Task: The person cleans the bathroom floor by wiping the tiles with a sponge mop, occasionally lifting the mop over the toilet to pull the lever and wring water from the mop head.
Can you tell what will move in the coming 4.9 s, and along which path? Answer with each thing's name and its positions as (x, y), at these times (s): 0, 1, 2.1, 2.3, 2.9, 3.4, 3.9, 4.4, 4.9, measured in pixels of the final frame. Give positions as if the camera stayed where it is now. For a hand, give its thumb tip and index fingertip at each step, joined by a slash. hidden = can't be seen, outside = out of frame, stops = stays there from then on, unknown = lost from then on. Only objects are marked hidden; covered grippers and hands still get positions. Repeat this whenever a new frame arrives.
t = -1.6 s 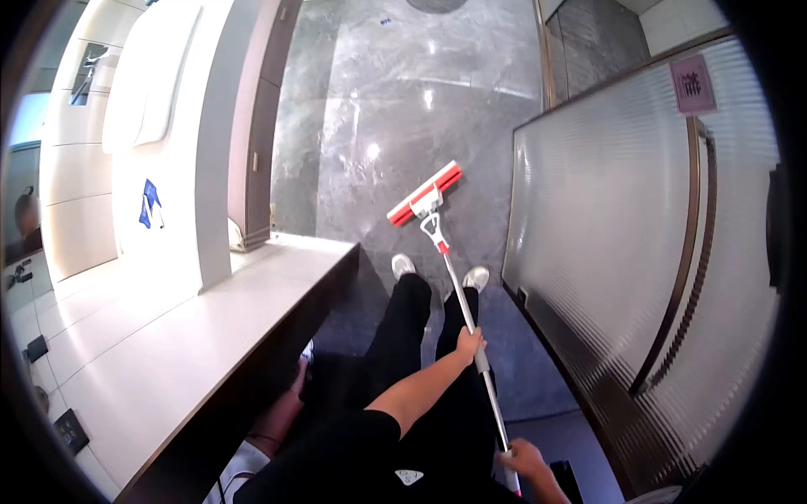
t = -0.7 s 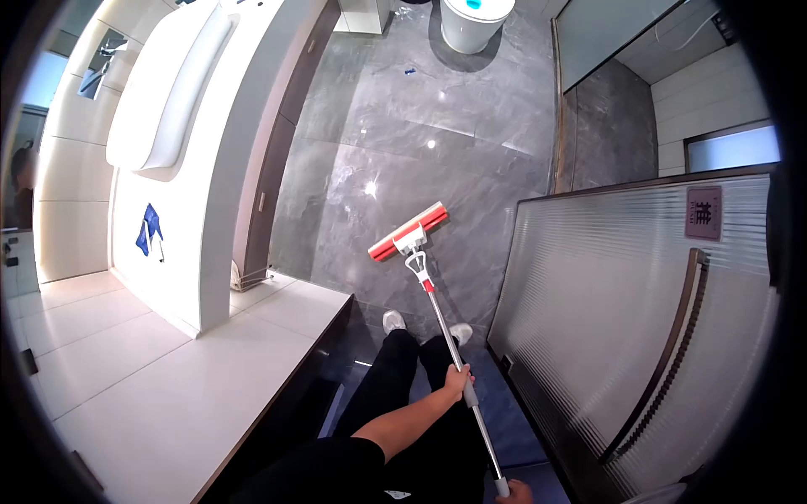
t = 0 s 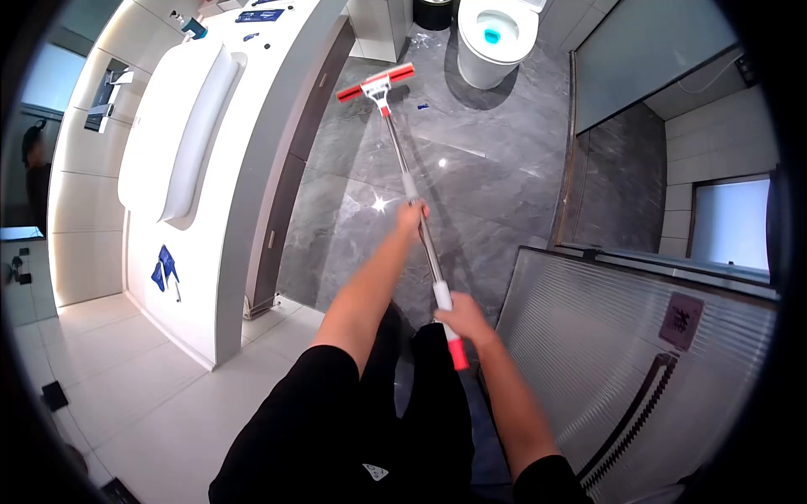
red and white sponge mop: (409, 184) (423, 243) (355, 157) (361, 170) (411, 267) (351, 224) (416, 293) (362, 285) (334, 275)
left hand: (422, 200)/(423, 207) (454, 289)/(450, 290) (366, 161)/(366, 162) (371, 177)/(371, 180) (438, 294)/(438, 296) (370, 238)/(370, 240) (439, 308)/(440, 312) (389, 291)/(391, 294) (355, 277)/(356, 280)
right hand: (439, 314)/(446, 311) (463, 393)/(470, 390) (385, 257)/(391, 256) (394, 271)/(400, 269) (491, 417)/(501, 411) (416, 338)/(425, 335) (503, 432)/(512, 426) (471, 397)/(482, 387) (432, 350)/(440, 342)

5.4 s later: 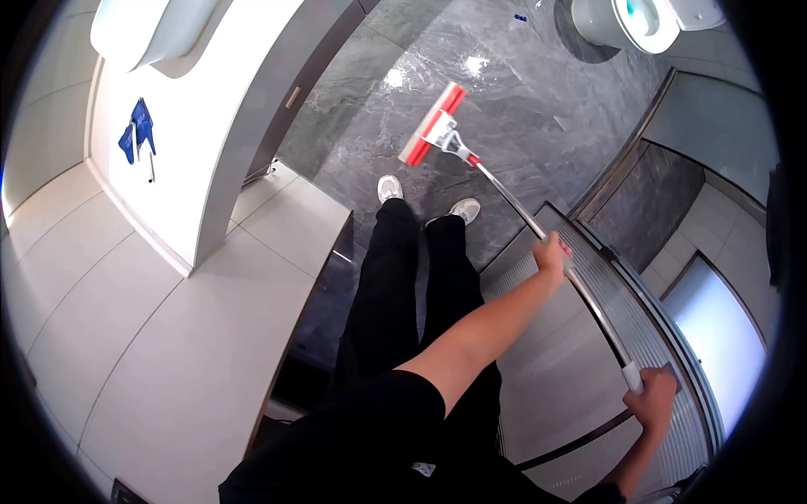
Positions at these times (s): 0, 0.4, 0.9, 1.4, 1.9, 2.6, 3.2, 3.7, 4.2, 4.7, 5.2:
red and white sponge mop: (527, 218) (505, 208) (482, 183) (509, 226) (530, 266) (583, 293) (723, 251) (672, 160) (543, 170) (432, 201) (607, 191)
yellow cloth: hidden hidden hidden hidden (512, 337) (555, 339) (653, 227) (641, 182) (479, 230) (367, 257) (557, 216)
left hand: (555, 234)/(554, 238) (526, 228)/(526, 237) (493, 204)/(485, 202) (517, 255)/(511, 255) (430, 293)/(429, 278) (515, 438)/(526, 408) (685, 420)/(689, 408) (666, 223)/(655, 215) (450, 303)/(437, 302) (292, 420)/(273, 409) (543, 312)/(523, 298)
right hand: (633, 395)/(644, 388) (598, 394)/(608, 388) (534, 365)/(541, 360) (531, 417)/(534, 412) (511, 322)/(511, 325) (569, 311)/(565, 320) (671, 211)/(664, 222) (644, 156)/(641, 163) (488, 187)/(481, 201) (376, 221)/(370, 232) (568, 194)/(564, 199)

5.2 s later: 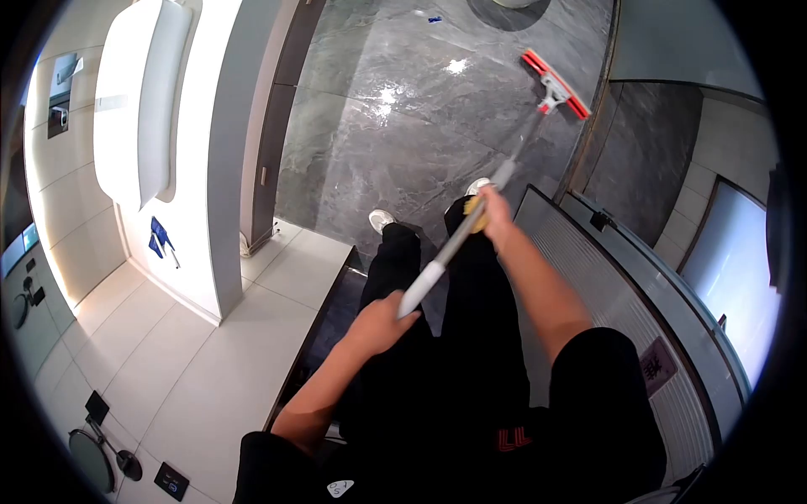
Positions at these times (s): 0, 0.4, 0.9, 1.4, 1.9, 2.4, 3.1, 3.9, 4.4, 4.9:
red and white sponge mop: (502, 176) (510, 178) (351, 213) (283, 231) (368, 251) (358, 269) (239, 269) (502, 113) (520, 63) (338, 184)
yellow cloth: (475, 214) (499, 215) (333, 244) (268, 262) (365, 265) (372, 280) (277, 267) (465, 179) (501, 130) (362, 228)
left hand: (417, 315)/(401, 305) (428, 286)/(419, 280) (225, 326)/(218, 313) (163, 368)/(156, 348) (223, 343)/(224, 317) (198, 322)/(226, 332) (106, 391)/(129, 391) (277, 428)/(327, 409) (420, 237)/(439, 256) (217, 398)/(235, 409)
right hand: (480, 189)/(479, 196) (497, 185)/(499, 193) (331, 213)/(331, 223) (259, 228)/(262, 238) (370, 230)/(366, 238) (375, 249)/(373, 255) (273, 230)/(270, 243) (461, 127)/(458, 139) (488, 94)/(489, 105) (341, 195)/(347, 209)

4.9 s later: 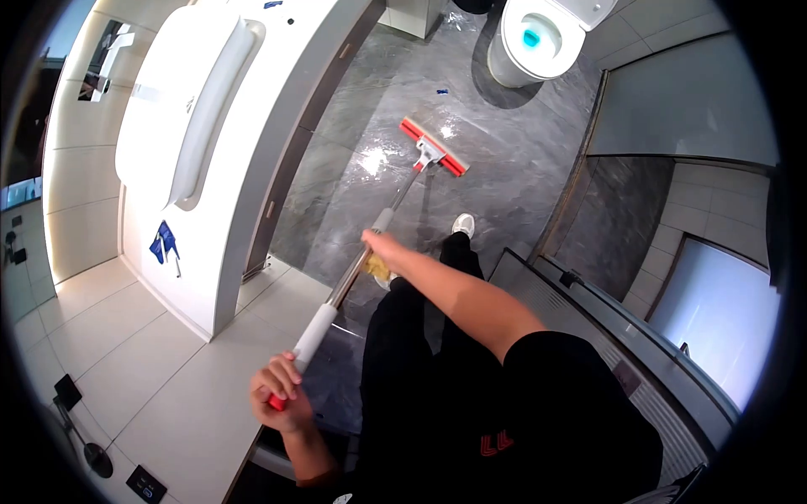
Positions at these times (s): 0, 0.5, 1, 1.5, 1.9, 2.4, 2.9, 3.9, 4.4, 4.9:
red and white sponge mop: (380, 224) (326, 259) (388, 218) (452, 111) (469, 42) (457, 56) (463, 48) (444, 60) (468, 31) (482, 24)
yellow cloth: (377, 266) (328, 293) (397, 254) (569, 221) (552, 161) (549, 84) (549, 60) (574, 68) outside outside
white toilet seat: (541, 39) (541, 39) (541, 39) (541, 39) (541, 39) (541, 39) (540, 37) (547, 32) outside outside
left hand: (266, 386)/(281, 398) (212, 415)/(227, 428) (326, 370)/(318, 374) (270, 82)/(275, 131) outside outside outside outside outside outside
right hand: (363, 236)/(365, 249) (313, 261)/(315, 273) (381, 219)/(380, 237) (571, 199)/(568, 202) (554, 142)/(552, 144) (548, 72)/(546, 75) (554, 54)/(550, 53) (577, 58)/(568, 58) outside outside

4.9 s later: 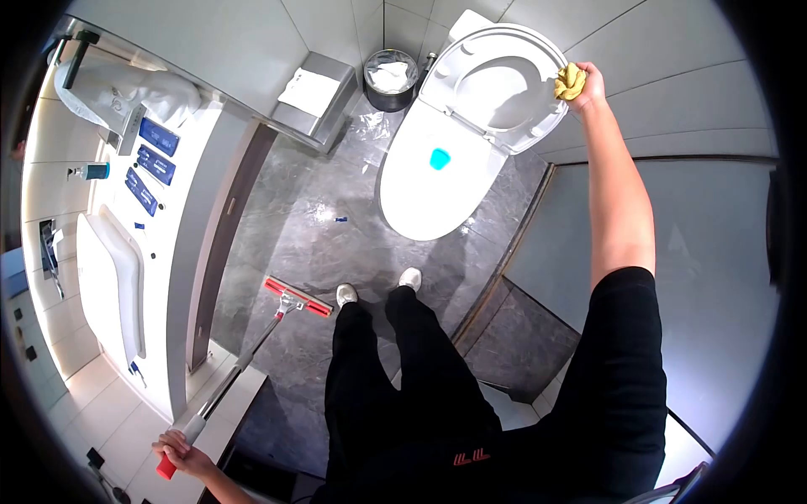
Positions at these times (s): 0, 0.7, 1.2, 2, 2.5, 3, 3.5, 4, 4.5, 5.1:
red and white sponge mop: (243, 362) (251, 383) (249, 390) (266, 381) (268, 390) (265, 407) (271, 408) (237, 441) (265, 492) outside
yellow cloth: (569, 83) hidden hidden hidden hidden hidden hidden hidden (456, 412) (341, 386)
white toilet seat: (496, 88) (498, 107) stops
ribbed glass door: (511, 409) (511, 409) (450, 464) (441, 486) (410, 481) (392, 480) (386, 482) outside hidden hidden
left hand: (163, 444)/(174, 452) (168, 435)/(175, 441) (142, 407)/(145, 417) (135, 390)/(138, 397) (142, 399)/(144, 406) (153, 411)/(151, 415) (158, 407)/(155, 411) (179, 449)/(176, 449) outside outside
right hand: (576, 63)/(565, 62) (490, 415)/(489, 412) (417, 454)/(419, 449) (431, 476)/(431, 475) (405, 469)/(406, 468) (373, 456)/(374, 457) (374, 452)/(374, 453) (413, 434)/(413, 432) (449, 402)/(450, 396) (342, 381)/(340, 381)

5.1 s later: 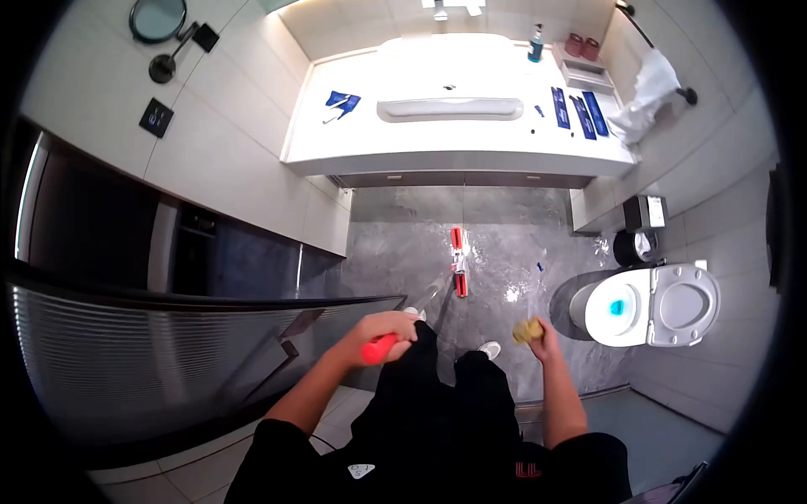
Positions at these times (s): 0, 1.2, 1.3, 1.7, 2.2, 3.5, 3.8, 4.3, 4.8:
red and white sponge mop: (426, 297) (387, 264) (389, 270) (425, 274) (433, 284) (416, 274) (419, 276) (423, 307) (476, 282)
yellow cloth: (527, 331) (412, 123) stops
ribbed glass door: (189, 365) (189, 365) (189, 365) (189, 365) (189, 365) (120, 262) (113, 256) (162, 281) (162, 281)
left hand: (408, 345)/(401, 342) (359, 315)/(357, 311) (372, 315)/(377, 303) (246, 243)/(244, 215) unknown
right hand: (539, 329)/(535, 327) (400, 281)/(385, 301) (397, 277)/(381, 293) (427, 263)/(420, 270) (438, 264)/(426, 278) (423, 259)/(410, 273) (424, 269)/(412, 282) (424, 295)/(406, 300) (446, 319)/(434, 322)

